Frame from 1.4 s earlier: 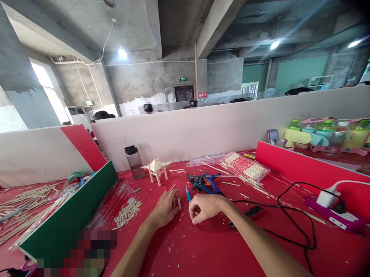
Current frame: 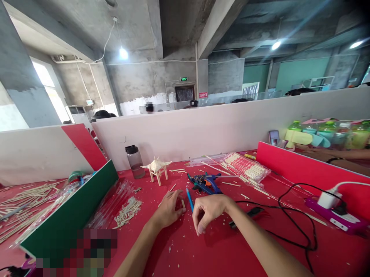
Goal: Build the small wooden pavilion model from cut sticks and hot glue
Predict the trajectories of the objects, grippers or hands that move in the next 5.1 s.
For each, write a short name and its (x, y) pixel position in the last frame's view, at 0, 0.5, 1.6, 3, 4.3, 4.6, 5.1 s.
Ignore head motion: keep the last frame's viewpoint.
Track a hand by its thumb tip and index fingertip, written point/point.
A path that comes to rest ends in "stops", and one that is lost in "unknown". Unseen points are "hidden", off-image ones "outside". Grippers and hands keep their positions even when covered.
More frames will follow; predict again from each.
left hand: (183, 210)/(184, 194) (182, 212)/(184, 194) (173, 209)/(183, 194) (170, 213)/(173, 195) (181, 206)/(183, 190) (181, 206)/(183, 189) (172, 199)/(172, 183)
right hand: (200, 236)/(198, 236) (198, 228)/(196, 229) (184, 212)/(188, 209) (188, 202)/(189, 202) (182, 198)/(182, 190) (182, 198)/(182, 190) (183, 190)/(185, 186)

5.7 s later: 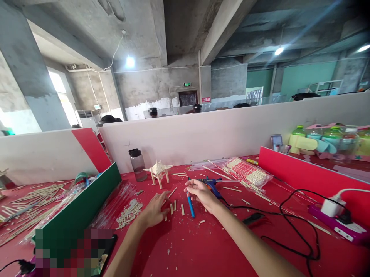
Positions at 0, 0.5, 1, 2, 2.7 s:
short wooden stick piece: (166, 217) (166, 215) (178, 205) hidden (167, 192)
left hand: (166, 209)/(171, 193) (164, 220)/(169, 201) (176, 211)/(177, 191) (168, 194)/(173, 187) (161, 187)/(163, 186)
right hand: (186, 189)/(188, 186) (187, 189)/(188, 186) (181, 200)/(181, 194) (179, 188)/(176, 187) (169, 195)/(168, 184)

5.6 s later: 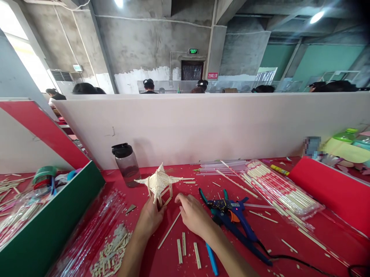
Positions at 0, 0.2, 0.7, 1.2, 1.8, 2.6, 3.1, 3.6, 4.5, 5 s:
wooden pavilion model: (160, 185) (160, 185) (160, 184) (158, 179) (165, 184) (172, 182) (173, 180) (165, 176) (161, 182) (160, 182)
left hand: (164, 207)/(164, 202) (163, 206)/(165, 198) (163, 205)/(164, 200) (162, 200)/(164, 200) (166, 193)/(170, 191) (159, 212)/(166, 197) (162, 210)/(166, 197) (163, 191)/(162, 190) (160, 201)/(162, 196) (154, 214)/(155, 214)
right hand: (183, 207)/(176, 204) (183, 207)/(176, 203) (179, 204)/(174, 192) (173, 193)/(171, 185) (175, 190)/(174, 182) (179, 184)/(179, 183) (180, 186)/(180, 181) (178, 193)/(175, 180) (180, 211)/(172, 204) (234, 202)/(244, 213)

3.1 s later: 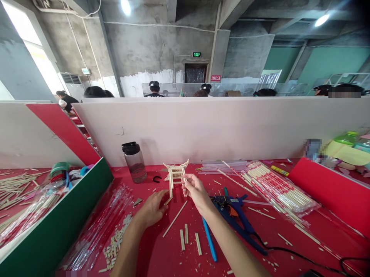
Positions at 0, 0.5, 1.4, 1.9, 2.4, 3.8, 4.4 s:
wooden pavilion model: (177, 176) (169, 172) (166, 178) stops
blue hot glue gun: (236, 204) (236, 204) (236, 204) (236, 204) (236, 205) (228, 205) (225, 206)
short wooden stick piece: (168, 201) (168, 201) (168, 201) (168, 201) (168, 201) (201, 216) (197, 219)
left hand: (166, 204)/(170, 192) (168, 186)/(166, 185) (165, 195)/(166, 191) (159, 207)/(159, 207) (162, 204)/(163, 206) (190, 216)/(193, 218) (196, 222)/(197, 222)
right hand: (184, 181)/(184, 178) (182, 188)/(179, 176) (183, 205)/(175, 198) (233, 198)/(243, 208) (236, 206)/(243, 217) (209, 214)/(208, 209) (207, 214)/(206, 211)

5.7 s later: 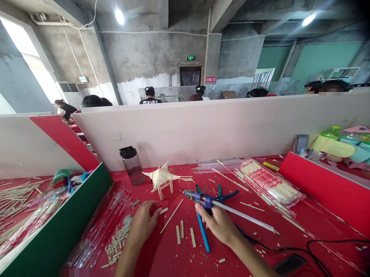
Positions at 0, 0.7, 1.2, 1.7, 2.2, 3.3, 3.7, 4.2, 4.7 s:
blue hot glue gun: (203, 201) (185, 206) (185, 205) (185, 206) (188, 201) (179, 196) (178, 196) (178, 195) (182, 195)
left hand: (159, 207)/(159, 205) (168, 197)/(167, 202) (168, 198)/(168, 201) (168, 198)/(168, 203) (168, 197)/(166, 203) (160, 197)/(162, 197) stops
right hand: (197, 204)/(197, 209) (189, 207)/(190, 205) (189, 207)/(189, 204) (190, 207)/(190, 204) (187, 203)/(189, 201) (175, 196)/(180, 211) (175, 197)/(182, 212) (174, 197)/(183, 211) (178, 196)/(180, 212)

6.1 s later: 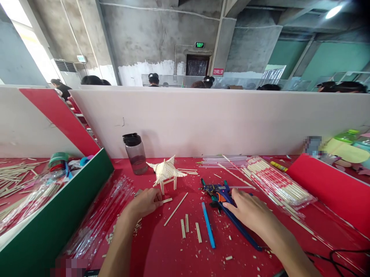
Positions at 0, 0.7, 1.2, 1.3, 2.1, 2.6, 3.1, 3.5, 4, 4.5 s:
short wooden stick piece: (167, 201) (167, 198) (169, 195) (169, 195) (169, 192) stops
left hand: (159, 202)/(160, 203) (160, 192)/(164, 189) (163, 189)/(165, 186) (162, 188)/(165, 186) (162, 189)/(164, 187) stops
right hand: (226, 201)/(231, 198) (178, 225)/(166, 202) (176, 218)/(168, 202) (176, 217)/(168, 202) (175, 216)/(167, 201) (174, 216)/(167, 197) (174, 216)/(167, 199) (175, 216)/(167, 199) (180, 201)/(171, 194) (176, 183)/(176, 180)

